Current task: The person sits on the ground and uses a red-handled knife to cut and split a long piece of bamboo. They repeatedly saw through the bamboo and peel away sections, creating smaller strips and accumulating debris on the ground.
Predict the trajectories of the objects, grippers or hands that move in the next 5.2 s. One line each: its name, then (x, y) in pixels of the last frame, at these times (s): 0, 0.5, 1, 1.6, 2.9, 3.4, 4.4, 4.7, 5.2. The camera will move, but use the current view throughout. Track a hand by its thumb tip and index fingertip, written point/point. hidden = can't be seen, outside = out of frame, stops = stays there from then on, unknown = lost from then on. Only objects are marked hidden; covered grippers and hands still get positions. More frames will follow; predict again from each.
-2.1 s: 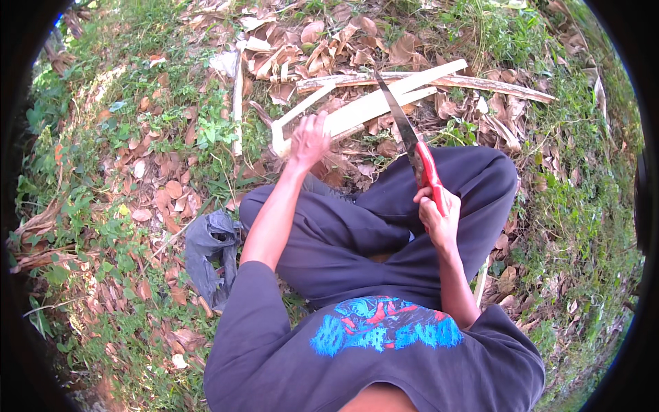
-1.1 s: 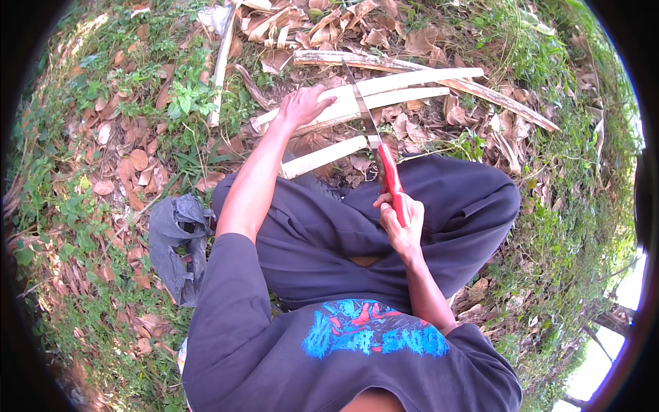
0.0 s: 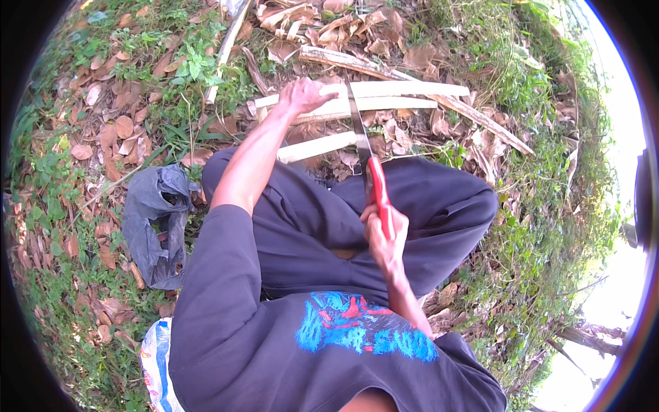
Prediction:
red-handled pruning saw: (370, 160) (374, 157) (376, 160) (366, 152) (365, 152) (363, 141) (367, 167) (362, 168) (357, 157)
long pale folded bamboo strip: (338, 91) (337, 79) (340, 104) (340, 106) stops
left hand: (339, 94)/(314, 96) (331, 86)/(311, 81) (335, 101)/(311, 95) (337, 105)/(312, 99) (323, 123)/(327, 92) (323, 120)/(328, 93) stops
right hand: (371, 214)/(363, 217) (380, 224)/(371, 226) (375, 214)/(368, 217) (366, 202)/(359, 206) (364, 199)/(356, 203) (359, 194)/(355, 199) (362, 224)/(357, 226) (359, 222)/(352, 227) (352, 207)/(347, 215)

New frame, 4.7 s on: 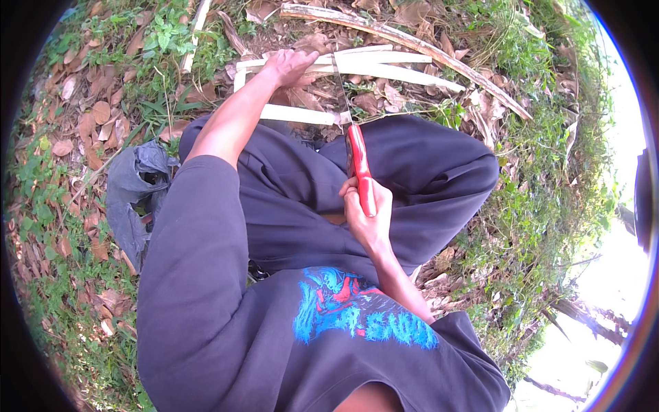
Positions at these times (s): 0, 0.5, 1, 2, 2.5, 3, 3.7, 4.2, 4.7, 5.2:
red-handled pruning saw: (352, 129) (347, 117) (346, 101) (402, 120) (357, 103) (360, 104) (352, 88) (358, 80) (368, 79) (611, 246)
long pale folded bamboo strip: (325, 67) (324, 68) (324, 68) (327, 54) (326, 57) (326, 60) (334, 58) (328, 54) (419, 118) (419, 118)
left hand: (311, 80)/(310, 57) (311, 80)/(312, 57) (310, 78)/(311, 57) (322, 56)/(307, 48) (318, 77)/(316, 45) (319, 78)/(309, 53) (316, 77)/(304, 54) (304, 62)/(298, 32) (308, 23)/outside (215, 35)/(216, 18)
right hand: (351, 187)/(343, 193) (342, 171)/(338, 180) (341, 150)/(338, 160) (401, 186)/(391, 188) (360, 157)/(352, 159) (365, 162)/(357, 166) (345, 135)/(345, 141) (352, 121)/(356, 131) (358, 101)/(351, 107) (582, 272)/(577, 270)

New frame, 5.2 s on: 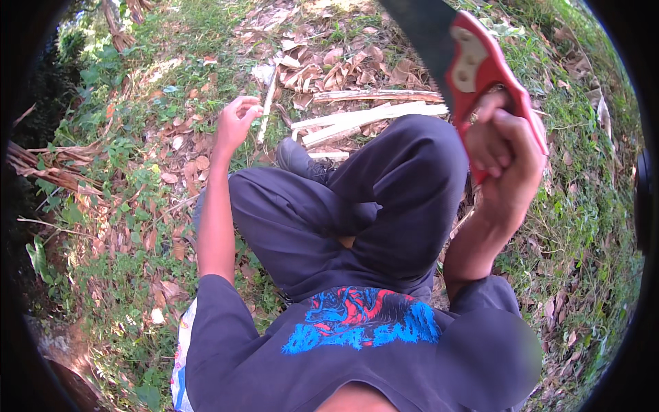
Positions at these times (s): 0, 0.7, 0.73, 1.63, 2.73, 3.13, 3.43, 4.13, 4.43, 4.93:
red-handled pruning saw: (458, 51) (444, 94) (423, 89) (327, 113) (340, 111) (348, 116) (337, 121) (338, 133) (339, 131) (334, 139)
long pale folded bamboo strip: (345, 117) (343, 122) (345, 122) (341, 130) (340, 126) (345, 128) stops
left hand: (255, 108)/(257, 101) (336, 129)/(336, 113) (339, 129)/(338, 114) (332, 138)/(328, 131) (332, 132)/(332, 123) (339, 142)/(336, 124) (339, 138)/(336, 126) (339, 139)/(331, 128) (342, 139)/(333, 133) (343, 139)/(333, 133)
right hand: (495, 112)/(474, 113) (461, 197)/(444, 183) (435, 186)/(420, 175) (324, 144)/(321, 146) (346, 136)/(344, 140) (350, 146)/(345, 148) (340, 153)/(337, 155) (341, 169)/(338, 171) (344, 165)/(340, 168) (336, 166)/(337, 173)

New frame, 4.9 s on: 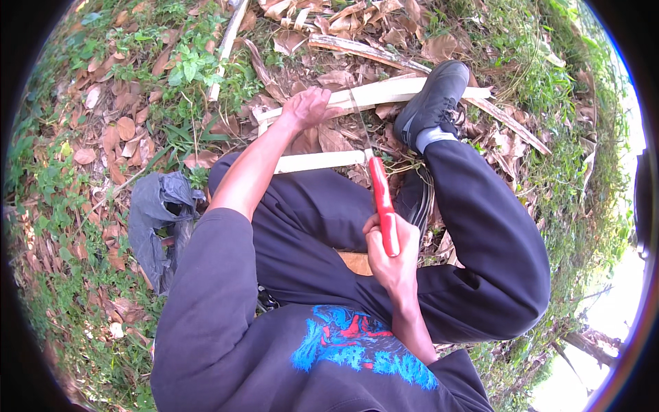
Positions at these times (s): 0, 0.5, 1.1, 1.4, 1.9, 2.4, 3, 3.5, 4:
red-handled pruning saw: (373, 160) (365, 145) (375, 151) (366, 145) (384, 191) (377, 158) (376, 160) (370, 156) (369, 158)
right hand: (376, 214)/(372, 221) (367, 204)/(366, 207) (377, 214)/(376, 218) (366, 211)/(367, 213) (384, 256)/(384, 256) (374, 219)/(376, 219) (375, 213)/(377, 214) (374, 216)/(374, 216) (371, 205)/(372, 206)

